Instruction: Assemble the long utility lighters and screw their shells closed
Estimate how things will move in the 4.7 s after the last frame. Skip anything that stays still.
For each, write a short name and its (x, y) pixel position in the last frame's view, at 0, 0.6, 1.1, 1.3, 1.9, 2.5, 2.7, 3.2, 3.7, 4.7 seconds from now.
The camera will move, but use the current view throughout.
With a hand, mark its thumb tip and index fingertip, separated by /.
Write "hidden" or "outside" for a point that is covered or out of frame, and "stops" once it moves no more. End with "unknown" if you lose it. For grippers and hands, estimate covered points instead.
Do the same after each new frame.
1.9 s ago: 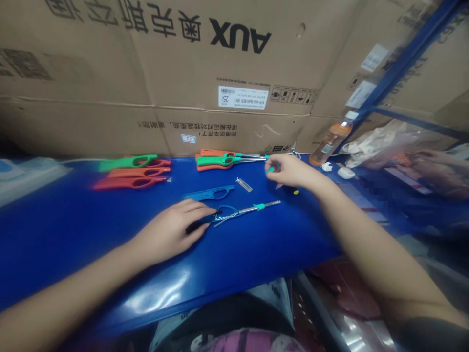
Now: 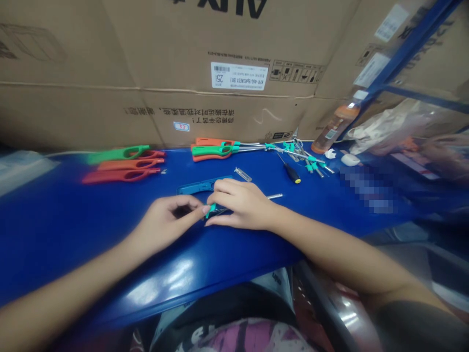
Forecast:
left hand: (211, 209)/(204, 218) (207, 210)/(206, 202) (206, 217)/(212, 207) (206, 217)/(213, 209) (208, 219)/(211, 210) (206, 222)/(214, 208) (211, 222)/(216, 208) (210, 211)/(212, 212) (211, 215)/(212, 212) (209, 214)/(213, 201)
right hand: (205, 223)/(212, 206) (225, 203)/(227, 206) (232, 206)/(233, 211) (229, 209)/(230, 213) (227, 211)/(229, 216) (224, 213)/(226, 216) (223, 214)/(221, 214) (220, 215)/(222, 217) (216, 217)/(210, 203) (224, 210)/(215, 198)

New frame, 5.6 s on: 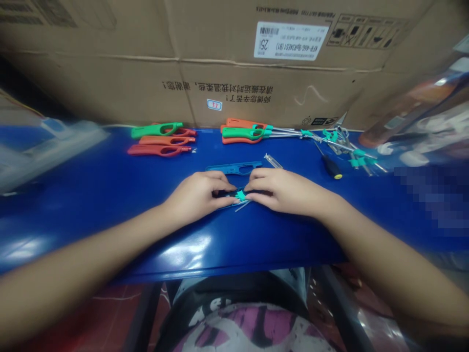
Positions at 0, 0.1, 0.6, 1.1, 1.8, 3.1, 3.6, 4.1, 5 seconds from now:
blue lighter body with metal tube: (236, 198) (243, 197) stops
small clear gas tank: (273, 161) (273, 161) (271, 161) (228, 176) (223, 191) (225, 197) (226, 197) (229, 188) (229, 188)
left hand: (238, 201)/(238, 192) (239, 199)/(240, 191) (234, 206)/(242, 192) (239, 189)/(243, 182) (237, 199)/(239, 194) (240, 204)/(245, 199) (241, 204)/(244, 201) (237, 197)/(240, 191) (237, 194)/(242, 193)
right hand: (249, 195)/(246, 197) (254, 182)/(251, 184) (275, 165)/(273, 163) (239, 192)/(235, 190) (245, 201)/(249, 198) (245, 197)/(245, 204) (243, 198)/(244, 202) (244, 185)/(248, 190) (244, 186)/(246, 189)

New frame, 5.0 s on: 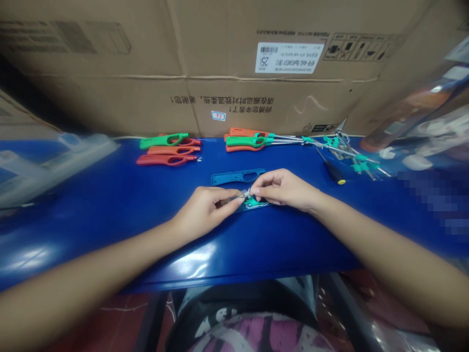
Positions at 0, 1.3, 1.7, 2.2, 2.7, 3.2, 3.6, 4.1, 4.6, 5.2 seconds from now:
small clear gas tank: (236, 197) (237, 196) (233, 203) (232, 208) (237, 208) (229, 201) (235, 203) hidden hidden hidden
left hand: (243, 201)/(247, 200) (243, 200)/(247, 199) (241, 206)/(247, 199) (241, 214)/(246, 202) (237, 206)/(243, 201) (236, 203)/(244, 193) (237, 206)/(250, 200) stops
right hand: (249, 194)/(251, 196) (248, 193)/(251, 195) (255, 183)/(254, 188) (255, 181)/(253, 187) (249, 202)/(247, 197) (264, 202)/(262, 198) (262, 203)/(259, 200) (262, 203)/(259, 203) (265, 201)/(261, 203) (266, 201)/(260, 203)

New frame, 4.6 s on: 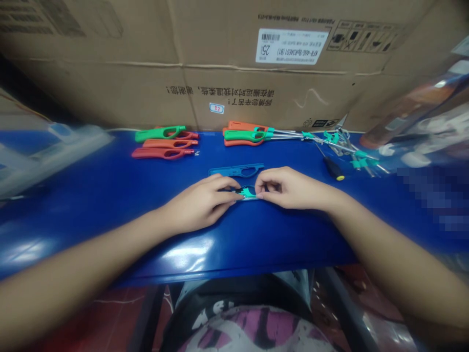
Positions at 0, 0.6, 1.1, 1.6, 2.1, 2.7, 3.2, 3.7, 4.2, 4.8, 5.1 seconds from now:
blue lighter body with metal tube: (246, 196) (247, 196) (247, 195) (248, 195) (249, 194) (244, 195) (243, 196) (240, 195) (240, 195) (241, 190) (244, 182)
blue lighter shell cover: (237, 170) (237, 170) (237, 170) (237, 170) (245, 166) (242, 189) (240, 190) (237, 193) (236, 193) (238, 189) (242, 181)
left hand: (234, 203)/(245, 200) (232, 202)/(248, 200) (234, 200)/(246, 198) (233, 203)/(244, 193) (236, 194)/(243, 170) (233, 199)/(238, 185) (233, 199)/(233, 190) (228, 202)/(228, 192) (228, 203)/(226, 193) (232, 197)/(233, 195) (231, 193)/(222, 192)
right hand: (263, 196)/(259, 198) (264, 196)/(258, 198) (259, 196)/(258, 198) (264, 176)/(250, 175) (265, 169)/(263, 169) (252, 197)/(247, 183) (253, 197)/(246, 185) (252, 199)/(245, 186) (250, 199)/(245, 187) (253, 193)/(250, 192) (260, 185)/(256, 182)

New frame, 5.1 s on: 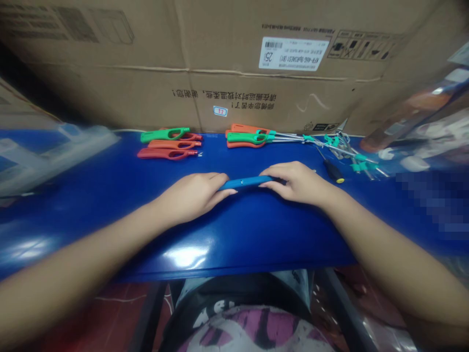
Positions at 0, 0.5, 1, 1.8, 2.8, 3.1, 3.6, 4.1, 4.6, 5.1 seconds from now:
blue lighter body with metal tube: (246, 183) (240, 189) (242, 194) (247, 178) (243, 185) (241, 186) (247, 176) (252, 181) (256, 191) (253, 192)
blue lighter shell cover: (245, 181) (238, 188) (240, 193) (244, 178) (240, 187) (238, 188) (244, 180) hidden hidden hidden
left hand: (234, 193)/(225, 192) (234, 179)/(232, 201) (242, 203)/(242, 202) (227, 187)/(230, 181) (235, 197)/(232, 197) (233, 195)/(233, 193) (235, 187)/(242, 177) (238, 190)/(242, 176) (239, 200)/(241, 186) (235, 201)/(238, 189)
right hand: (261, 186)/(257, 183) (251, 196)/(241, 185) (256, 197)/(249, 195) (279, 177)/(274, 168) (265, 185)/(261, 188) (261, 186)/(259, 187) (269, 174)/(270, 173) (278, 180)/(284, 178) (307, 167)/(313, 163) unknown

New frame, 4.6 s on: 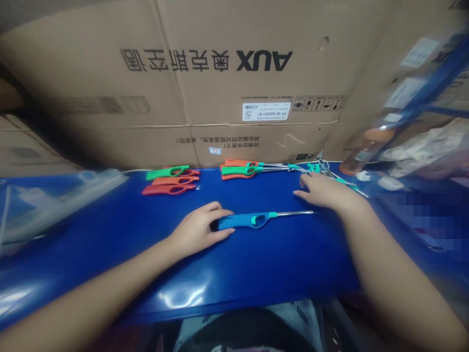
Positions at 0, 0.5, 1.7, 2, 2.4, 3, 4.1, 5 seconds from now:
green plastic trigger: (254, 220) (253, 220) hidden hidden (264, 226) stops
blue lighter body with metal tube: (248, 220) (245, 221) (240, 229) (240, 228) (251, 230) stops
black and yellow screwdriver: hidden hidden (218, 197) (225, 196) (255, 190) (260, 192) (260, 193) (255, 208)
tiny silver screw: hidden hidden (193, 190) (199, 198) (223, 205) (230, 216) (232, 217) (232, 226)
left hand: (233, 230)/(236, 216) (229, 231)/(233, 219) (236, 241)/(239, 223) (234, 238)/(238, 225) (241, 242)/(243, 227) (236, 223)/(237, 214) (235, 223)/(235, 222) (234, 229)/(238, 230)

